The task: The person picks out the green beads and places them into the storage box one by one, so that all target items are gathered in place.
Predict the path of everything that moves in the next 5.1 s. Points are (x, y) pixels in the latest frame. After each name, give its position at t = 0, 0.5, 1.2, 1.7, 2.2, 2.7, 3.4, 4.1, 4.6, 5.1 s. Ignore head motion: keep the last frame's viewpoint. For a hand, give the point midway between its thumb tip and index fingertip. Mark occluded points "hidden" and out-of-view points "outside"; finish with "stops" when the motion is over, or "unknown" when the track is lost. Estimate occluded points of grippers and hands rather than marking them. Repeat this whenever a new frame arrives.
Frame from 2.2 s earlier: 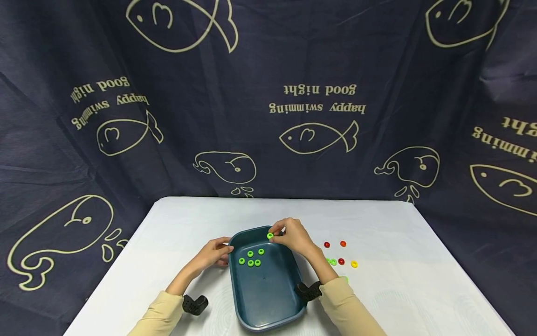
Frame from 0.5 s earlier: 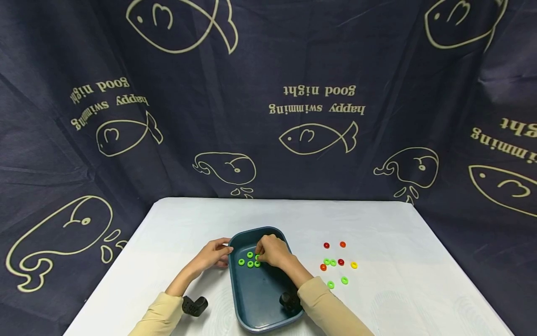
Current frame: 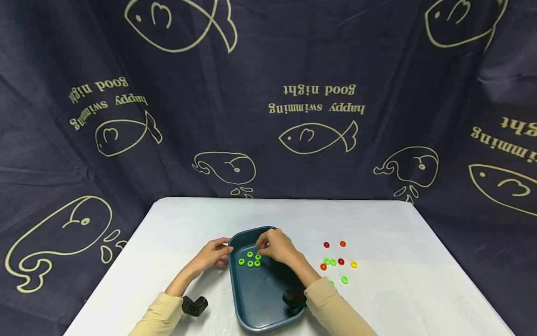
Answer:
green ring bead: (333, 262) (333, 262) (333, 262) (333, 262) (333, 262) (333, 261) (334, 254) (314, 235) (296, 230) (273, 238)
right hand: (257, 251) (269, 240) (298, 239) (320, 247) (330, 258) (333, 264) (335, 256) (314, 238) (295, 233) (272, 240)

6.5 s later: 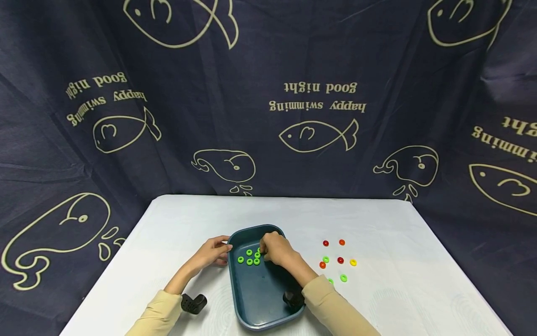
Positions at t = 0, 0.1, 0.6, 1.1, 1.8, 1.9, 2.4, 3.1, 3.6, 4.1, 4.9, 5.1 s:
green ring bead: (326, 259) (326, 259) (326, 259) (326, 259) (326, 259) (326, 259) (326, 258) (328, 248) (310, 234) (284, 229) (259, 255) (260, 260)
right hand: (262, 256) (261, 256) (264, 245) (294, 235) (323, 252) (324, 254) (327, 261) (328, 249) (310, 237) (284, 232) (259, 258) (259, 262)

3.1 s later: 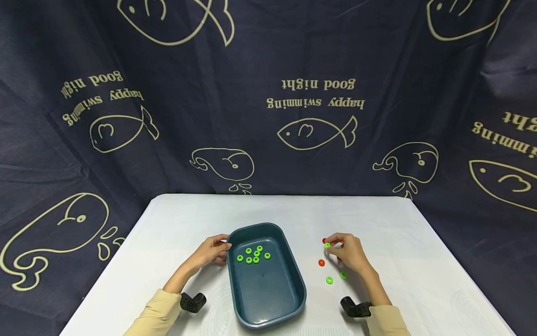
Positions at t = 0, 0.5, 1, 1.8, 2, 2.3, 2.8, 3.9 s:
green ring bead: (327, 246) (309, 232) (283, 227) (258, 254) (259, 259) stops
right hand: (327, 247) (309, 235) (283, 230) (258, 256) (258, 261) (259, 262) (258, 259) (266, 239)

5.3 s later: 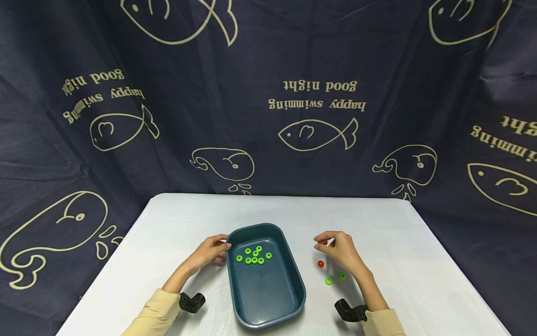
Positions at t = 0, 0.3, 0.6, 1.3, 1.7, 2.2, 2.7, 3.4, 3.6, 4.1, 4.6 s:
green ring bead: (342, 277) (342, 277) (342, 277) (343, 274) (339, 266) (330, 251) (310, 241) (277, 234) (270, 237) (253, 256) (250, 266)
right hand: (316, 246) (328, 256) (336, 266) (342, 277) (338, 268) (329, 254) (309, 243) (274, 237) (266, 240) (250, 259) (247, 269)

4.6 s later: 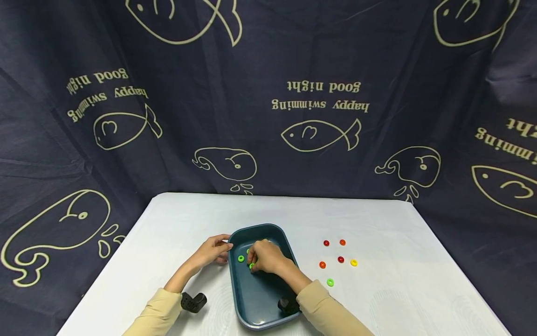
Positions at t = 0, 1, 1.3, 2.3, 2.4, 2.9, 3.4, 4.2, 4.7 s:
green ring bead: (330, 282) (330, 282) (330, 282) (330, 282) (330, 282) (330, 282) (330, 282) (330, 273) (322, 253)
right hand: (249, 270) (249, 261) (253, 254) (287, 238) (292, 239) (313, 252) (325, 269) (329, 277) (321, 255)

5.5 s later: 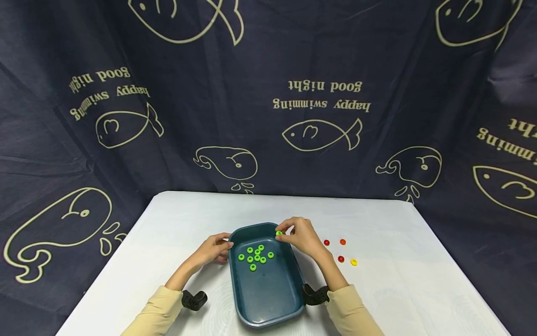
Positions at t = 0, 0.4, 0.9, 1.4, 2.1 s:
green ring bead: (279, 233) (264, 240) (262, 251) stops
right hand: (277, 237) (261, 243) (261, 251) (262, 252) (259, 242)

